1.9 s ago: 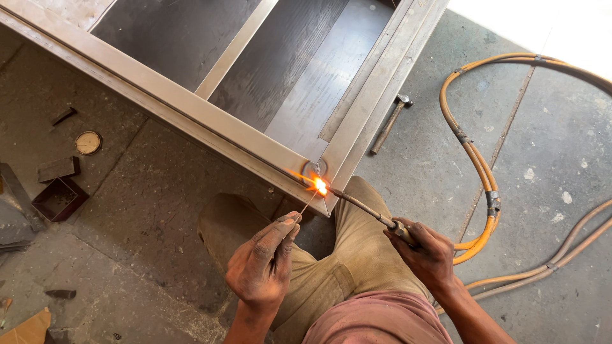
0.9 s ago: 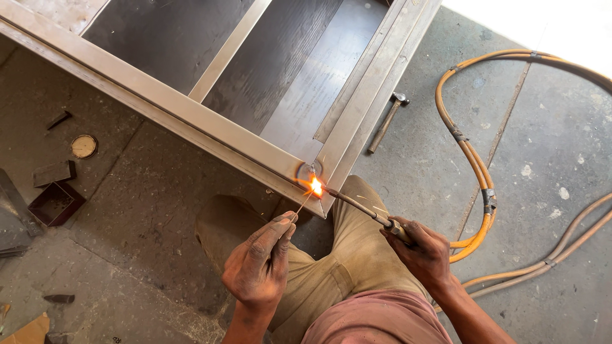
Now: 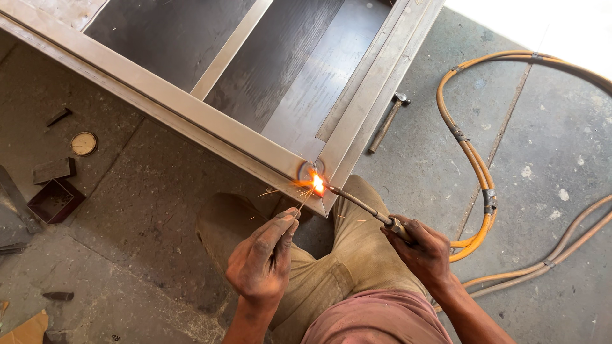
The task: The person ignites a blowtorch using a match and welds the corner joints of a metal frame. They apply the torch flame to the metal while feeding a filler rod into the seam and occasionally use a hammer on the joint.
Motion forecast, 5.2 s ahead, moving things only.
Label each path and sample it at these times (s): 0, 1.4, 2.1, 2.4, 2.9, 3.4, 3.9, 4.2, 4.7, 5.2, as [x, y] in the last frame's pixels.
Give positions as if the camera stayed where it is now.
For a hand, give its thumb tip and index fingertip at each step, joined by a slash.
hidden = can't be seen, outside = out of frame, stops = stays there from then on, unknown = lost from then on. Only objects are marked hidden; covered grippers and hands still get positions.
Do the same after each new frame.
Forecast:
left hand: [294, 223]/[287, 216] [294, 214]/[286, 208] [295, 212]/[287, 206] [294, 212]/[286, 206] [292, 210]/[285, 205] [294, 209]/[287, 203] [299, 209]/[290, 202] [302, 213]/[293, 205] stops

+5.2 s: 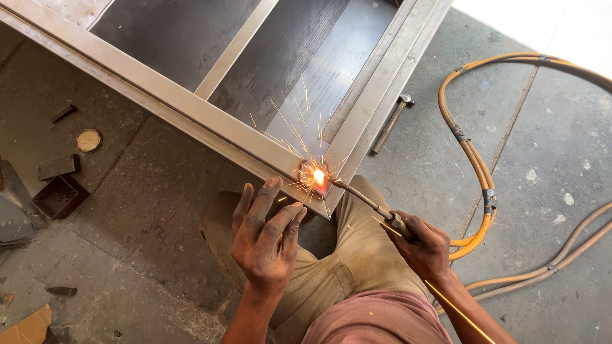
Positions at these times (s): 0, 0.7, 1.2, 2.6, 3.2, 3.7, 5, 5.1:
gas welding torch: [386, 214] [386, 214] [385, 213] [386, 211] [386, 210] [387, 209] [462, 175] [466, 159]
short thin filler rod: [308, 195] [308, 194] [308, 192] [293, 188] [293, 189] [291, 192] [276, 218] [251, 213]
left hand: [305, 211]/[299, 204] [305, 210]/[296, 203] [305, 209]/[297, 201] [282, 212]/[275, 208] [280, 214]/[272, 209] [280, 214]/[273, 210] [258, 252]/[250, 249] [232, 250]/[223, 246]
right hand: [385, 226]/[394, 211] [385, 226]/[395, 211] [385, 225]/[393, 210] [382, 222]/[392, 209] [382, 221]/[391, 207] [382, 220]/[392, 207] [453, 203]/[470, 207] [468, 187]/[471, 171]

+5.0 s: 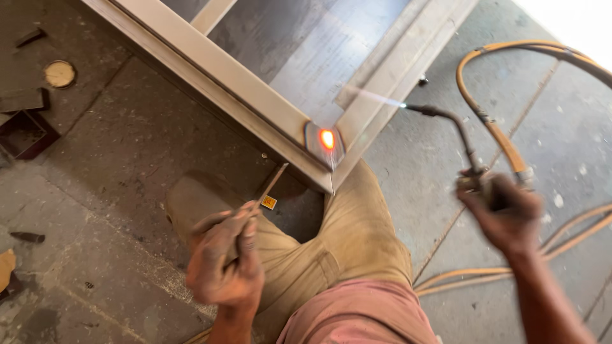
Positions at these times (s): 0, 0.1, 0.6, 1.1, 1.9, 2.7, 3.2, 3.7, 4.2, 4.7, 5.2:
gas welding torch: [473, 162] [480, 145] [445, 157] [450, 155] [563, 166] [534, 270] [428, 233] [397, 224] [396, 229] stops
short thin filler rod: [272, 184] [244, 177] [147, 244] [157, 235] hidden hidden [310, 215] [308, 206] [304, 209] stops
left hand: [249, 220]/[239, 215] [219, 214]/[210, 210] [141, 298]/[131, 290] [151, 278]/[142, 271] unknown
right hand: [459, 190]/[475, 197] [479, 175]/[484, 158] [460, 171]/[445, 144] [471, 168]/[454, 145] [559, 141]/[550, 145] [539, 239]/[529, 250] [414, 251]/[435, 237] [386, 243]/[405, 226] [390, 239]/[401, 226] stops

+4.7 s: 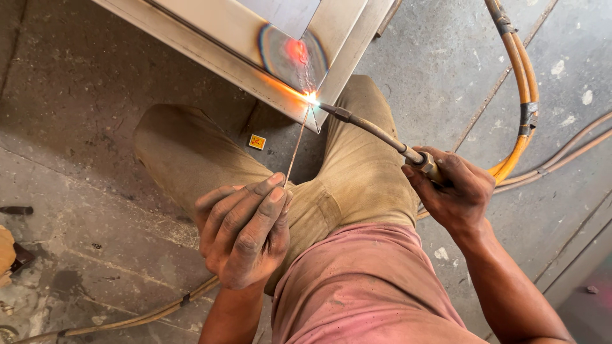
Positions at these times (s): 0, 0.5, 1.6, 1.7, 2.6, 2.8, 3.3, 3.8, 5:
gas welding torch: [411, 155] [415, 152] [417, 153] [415, 153] [422, 152] [419, 145] [417, 142] [413, 146] [411, 148]
left hand: [288, 193]/[278, 195] [287, 193]/[275, 193] [287, 191]/[276, 191] [286, 191]/[274, 191] [298, 186]/[286, 185] [300, 182]/[289, 182] [302, 182]/[292, 180] [298, 182]/[288, 181] [298, 175]/[287, 173]
right hand: [407, 166]/[421, 150] [411, 165]/[424, 149] [409, 164]/[424, 147] [409, 165]/[423, 146] [409, 168]/[427, 145] [410, 164]/[425, 141] [407, 161]/[423, 137] [405, 164]/[421, 139] [402, 165]/[419, 141]

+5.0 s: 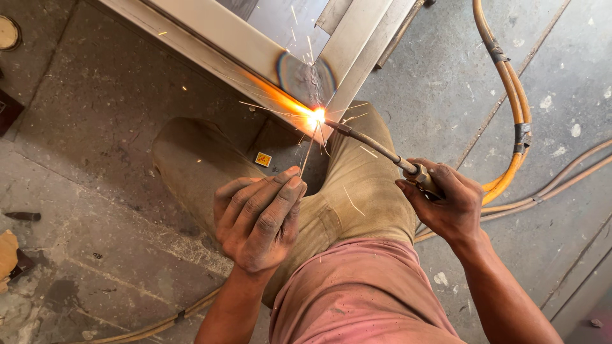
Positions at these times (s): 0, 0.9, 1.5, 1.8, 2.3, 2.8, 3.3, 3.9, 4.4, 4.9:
short thin filler rod: [308, 151] [310, 148] [311, 146] [311, 148] [308, 148] [310, 147] [310, 147] [311, 147] [295, 150] [307, 152]
left hand: [304, 186]/[296, 182] [308, 183]/[299, 178] [309, 175]/[300, 173] [308, 177]/[300, 173] [307, 176]/[297, 173] [309, 176]/[300, 173] [310, 176]/[300, 173] [309, 175]/[301, 171] [282, 193]/[276, 180] [303, 184]/[297, 177]

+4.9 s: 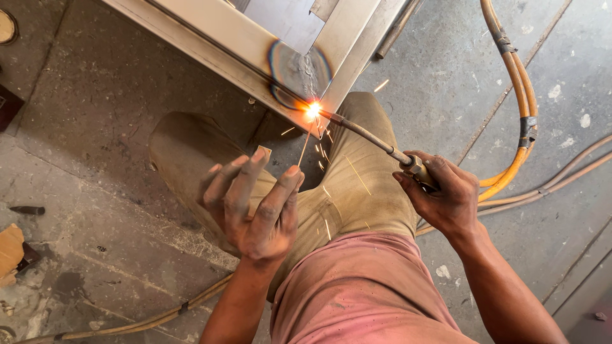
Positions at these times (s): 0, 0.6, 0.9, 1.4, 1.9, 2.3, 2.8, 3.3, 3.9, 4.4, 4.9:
gas welding torch: [401, 158] [399, 157] [399, 157] [397, 158] [398, 159] [398, 158] [397, 158] [396, 157] [431, 139] [578, 48] [532, 50]
short thin filler rod: [305, 146] [303, 138] [303, 138] [304, 138] [293, 146] [294, 149] [300, 141] [301, 140] [302, 137] [289, 148] [289, 148]
left hand: [301, 179]/[294, 173] [301, 167]/[293, 161] [302, 167]/[293, 160] [304, 165]/[296, 159] [284, 179]/[277, 174] [292, 174]/[283, 176] [297, 167]/[287, 165] [298, 165]/[289, 165] [298, 160]/[291, 160] outside outside
right hand: [397, 175]/[410, 152] [393, 174]/[405, 152] [394, 173]/[405, 151] [392, 174]/[404, 153] [393, 176]/[405, 153] [393, 175]/[405, 153] [393, 176]/[405, 153] [393, 175]/[404, 153] [416, 160]/[435, 149] [519, 64]/[535, 62] [493, 65]/[513, 55]

